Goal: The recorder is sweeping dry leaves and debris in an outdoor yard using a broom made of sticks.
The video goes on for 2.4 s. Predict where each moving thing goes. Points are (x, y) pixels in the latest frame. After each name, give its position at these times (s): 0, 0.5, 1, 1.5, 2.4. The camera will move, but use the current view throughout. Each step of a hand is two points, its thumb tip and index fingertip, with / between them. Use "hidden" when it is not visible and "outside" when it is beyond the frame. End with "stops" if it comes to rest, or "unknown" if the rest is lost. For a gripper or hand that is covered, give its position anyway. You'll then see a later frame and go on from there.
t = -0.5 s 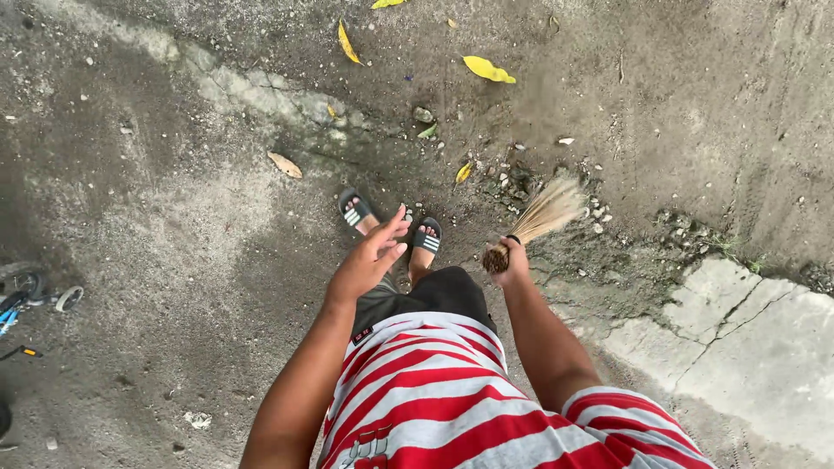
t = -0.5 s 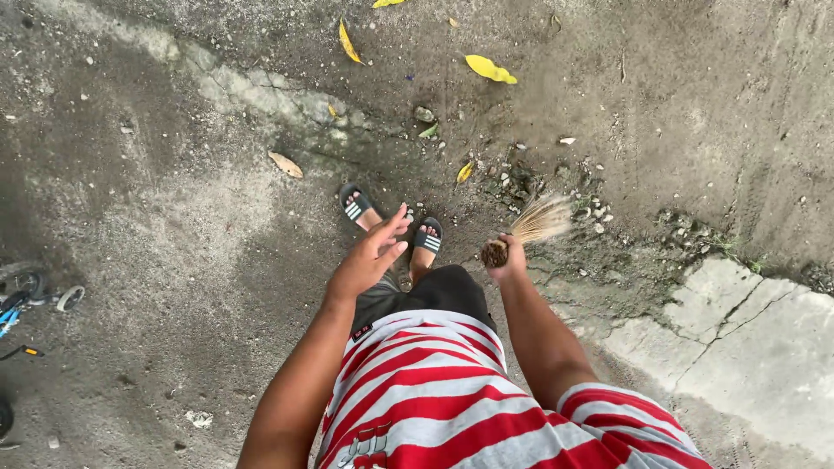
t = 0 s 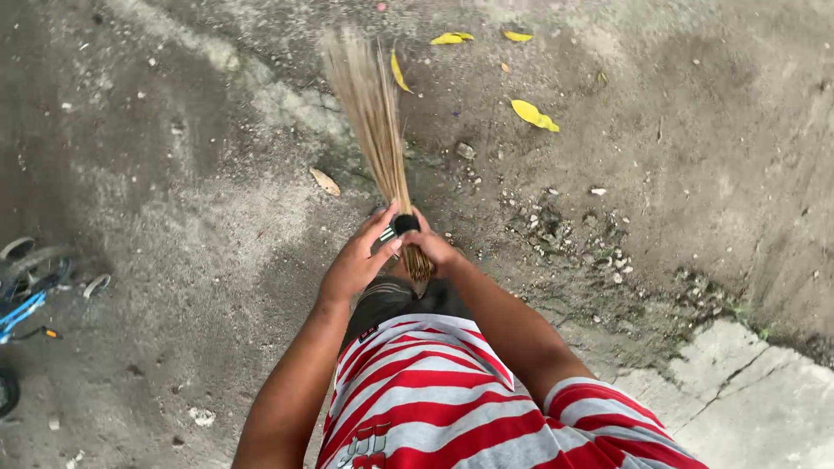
stick broom: (380, 150) (374, 155) (572, 95) (441, 19) outside
large yellow leaf: (533, 115) (533, 115) (533, 115) outside outside
folded yellow leaf: (451, 38) (451, 38) (451, 38) outside outside
left hand: (399, 241)/(395, 201) (343, 223)/(332, 184) (421, 117)/(422, 72) (424, 74)/(430, 31) outside
right hand: (405, 236)/(406, 205) (395, 171)/(406, 161) (530, 163)/(555, 147) (442, 63)/(444, 58) outside

